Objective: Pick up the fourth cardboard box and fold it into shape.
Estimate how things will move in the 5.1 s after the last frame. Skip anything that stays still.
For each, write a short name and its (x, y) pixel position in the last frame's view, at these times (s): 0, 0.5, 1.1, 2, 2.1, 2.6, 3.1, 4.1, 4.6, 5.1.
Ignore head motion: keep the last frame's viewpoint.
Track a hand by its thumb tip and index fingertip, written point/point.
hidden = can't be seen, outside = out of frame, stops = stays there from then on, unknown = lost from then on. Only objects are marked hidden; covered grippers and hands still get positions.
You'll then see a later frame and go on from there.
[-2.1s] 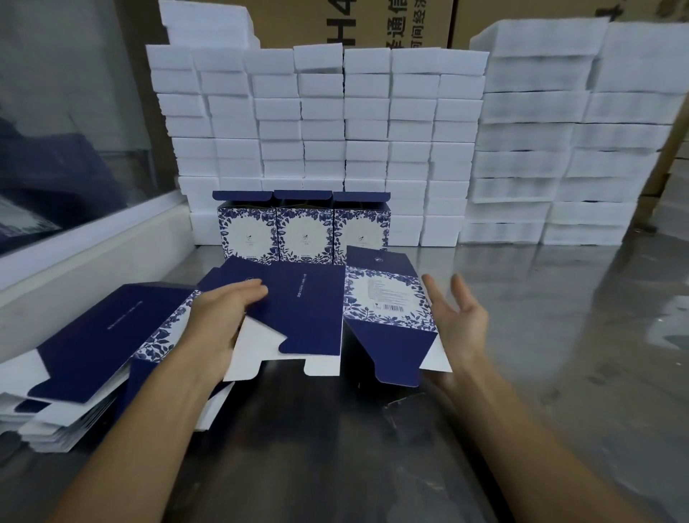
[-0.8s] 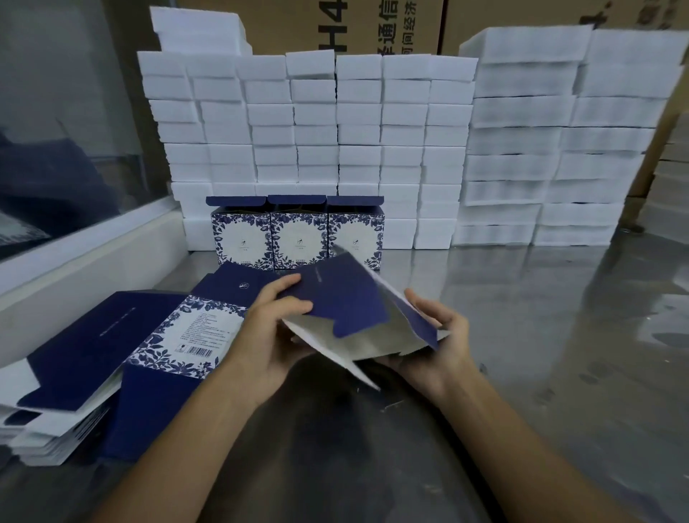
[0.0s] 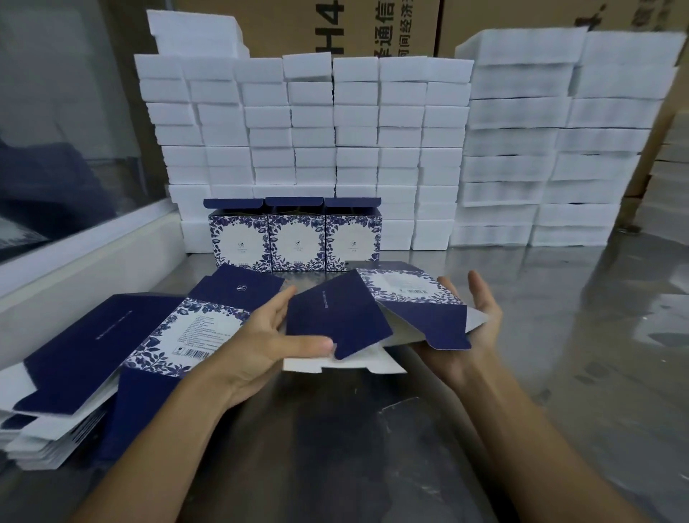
navy floral cardboard box: (371, 307) (329, 295) (331, 289) (331, 291) (338, 291) (332, 278) (331, 273) (336, 280) (332, 293) (329, 303)
left hand: (331, 352)/(309, 287) (315, 309)/(315, 300) (271, 266)/(280, 279) (264, 270)/(278, 288) (285, 274)/(290, 294) (297, 294)/(299, 330) (317, 310)/(323, 321) (314, 311)/(301, 333) (323, 304)/(306, 267) (314, 287)/(295, 297)
right hand: (462, 267)/(425, 268) (320, 337)/(378, 253) (426, 257)/(436, 246) (371, 290)/(363, 286) (377, 290)/(372, 288) (390, 284)/(396, 314) (341, 315)/(335, 350) (386, 291)/(393, 323) (396, 274)/(370, 257) (367, 296)/(368, 303)

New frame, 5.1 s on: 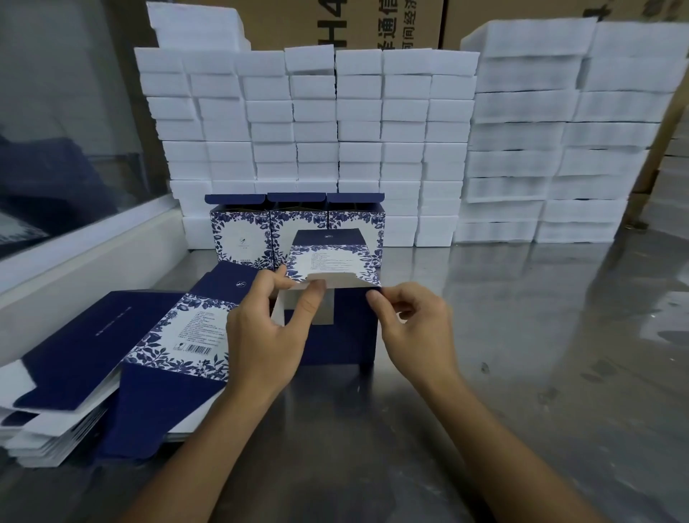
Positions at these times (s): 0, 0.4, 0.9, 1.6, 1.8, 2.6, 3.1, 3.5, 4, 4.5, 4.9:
navy floral cardboard box: (332, 300) (329, 299) (329, 299) (349, 300) (351, 301) (344, 305) (346, 302) (346, 300) (347, 300) (348, 295) (347, 286)
left hand: (317, 284)/(298, 294) (309, 277)/(291, 293) (310, 280)/(292, 296) (300, 280)/(319, 265) (325, 309)/(309, 266) (302, 292)/(295, 306) (318, 310)/(307, 319) (315, 328)/(293, 353) (323, 320)/(297, 347) (314, 296)/(315, 274) (322, 295)/(326, 290)
right hand: (371, 293)/(372, 300) (361, 308)/(364, 312) (360, 333)/(366, 329) (388, 276)/(381, 285) (395, 273)/(389, 288) (385, 274)/(380, 291) (387, 273)/(381, 288) (387, 272)/(382, 288) (382, 274)/(377, 287) (374, 291)/(371, 286) (344, 294)/(334, 289)

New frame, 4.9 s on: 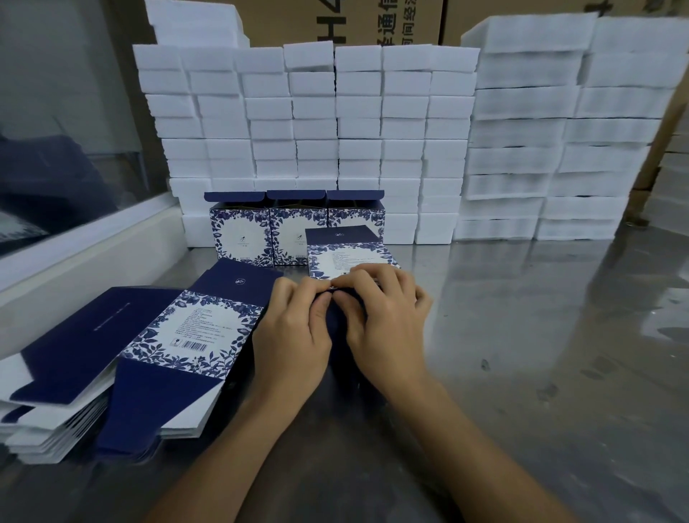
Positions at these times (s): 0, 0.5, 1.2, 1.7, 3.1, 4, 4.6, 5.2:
navy floral cardboard box: (347, 283) (345, 292) (344, 292) (340, 298) (329, 273) (360, 284) (350, 279) (344, 302)
left hand: (321, 292)/(325, 287) (330, 304)/(320, 279) (339, 335)/(294, 269) (332, 325)/(289, 271) (325, 297)/(294, 288) (359, 350)/(312, 307) (356, 346)/(293, 250) (357, 330)/(294, 252)
right hand: (343, 291)/(333, 286) (357, 290)/(354, 279) (375, 284)/(383, 272) (350, 322)/(382, 274) (377, 280)/(356, 285) (412, 277)/(401, 317) (388, 292)/(393, 329) (386, 267)/(382, 294)

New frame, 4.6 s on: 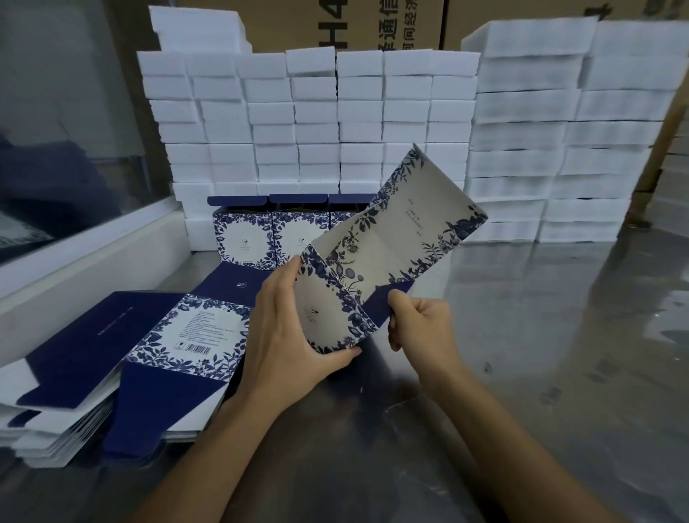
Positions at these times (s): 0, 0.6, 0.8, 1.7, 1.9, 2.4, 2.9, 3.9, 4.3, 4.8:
navy floral cardboard box: (353, 283) (346, 305) (355, 304) (352, 306) (349, 306) (352, 306) (364, 301) (351, 315) (340, 309) (351, 309)
left hand: (359, 349)/(296, 254) (360, 334)/(297, 256) (367, 340)/(325, 258) (296, 296)/(298, 336) (296, 303)/(287, 333) (317, 309)/(309, 342) (339, 297)/(334, 331) (293, 283)/(297, 279) (318, 285)/(280, 254) (321, 295)/(308, 245)
right hand: (391, 296)/(395, 333) (388, 270)/(384, 297) (393, 276)/(389, 282) (379, 279)/(399, 263) (374, 280)/(394, 263) (373, 276)/(397, 259) (390, 265)/(406, 260) (416, 271)/(376, 283) (396, 277)/(409, 276) (392, 271)/(375, 297)

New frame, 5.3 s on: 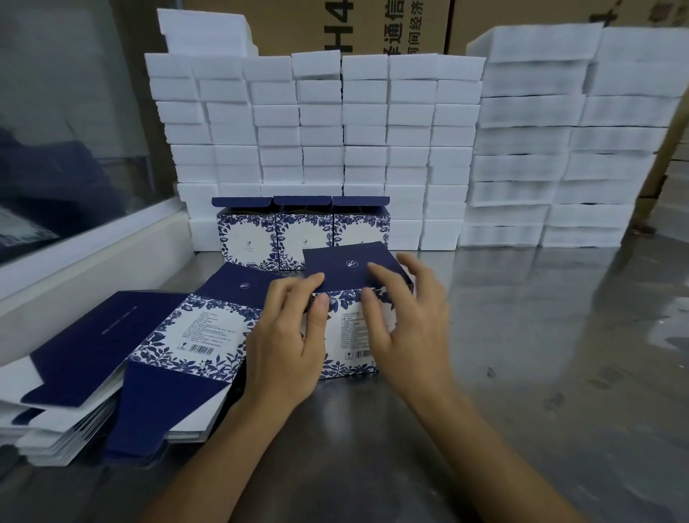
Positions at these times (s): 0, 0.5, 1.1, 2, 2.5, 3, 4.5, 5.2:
navy floral cardboard box: (351, 311) (349, 307) (357, 307) (362, 296) (350, 308) (354, 326) (350, 319) (357, 298)
left hand: (322, 295)/(321, 274) (325, 297)/(329, 278) (329, 297)/(327, 276) (311, 298)/(299, 273) (277, 297)/(264, 276) (296, 281)/(285, 241) (320, 292)/(327, 279) (330, 309)/(321, 259)
right hand: (368, 291)/(372, 268) (344, 295)/(336, 286) (366, 292)/(373, 272) (356, 314)/(386, 279) (367, 300)/(415, 260) (366, 294)/(400, 233) (380, 289)/(379, 278) (346, 309)/(348, 274)

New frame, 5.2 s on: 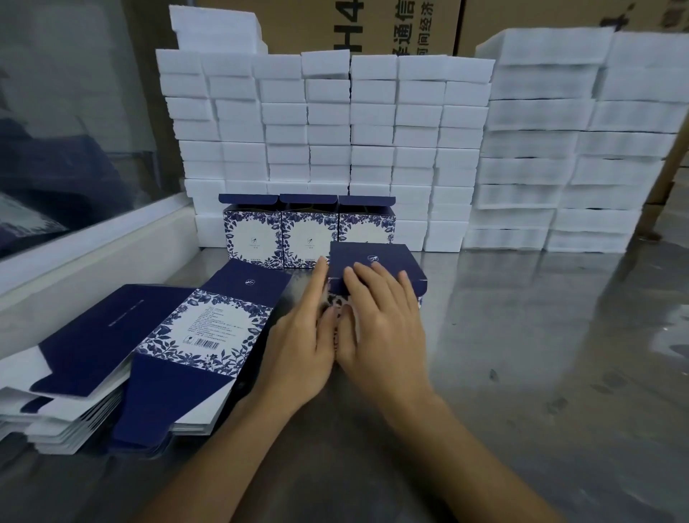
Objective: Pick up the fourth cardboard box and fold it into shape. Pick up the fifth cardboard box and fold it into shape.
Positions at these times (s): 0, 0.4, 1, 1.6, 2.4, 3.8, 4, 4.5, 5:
navy floral cardboard box: (375, 293) (410, 268) (397, 248) (427, 232) stops
navy floral cardboard box: (160, 330) (160, 330) (160, 330) (160, 330) (165, 328) (372, 308) (370, 313) (378, 309) (367, 303)
left hand: (335, 308)/(328, 257) (282, 322)/(265, 301) (285, 323)/(264, 304) (277, 322)/(262, 301) (245, 323)/(256, 299) (291, 294)/(287, 279) (289, 297)/(298, 263) (296, 263)/(335, 272) (321, 280)/(363, 280)
right hand: (351, 308)/(354, 273) (410, 281)/(421, 243) (402, 259)/(412, 217) (372, 298)/(381, 296) (392, 328)/(388, 331) (433, 292)/(423, 286) (435, 298)/(427, 291) (456, 255)/(418, 245) (392, 277)/(391, 252)

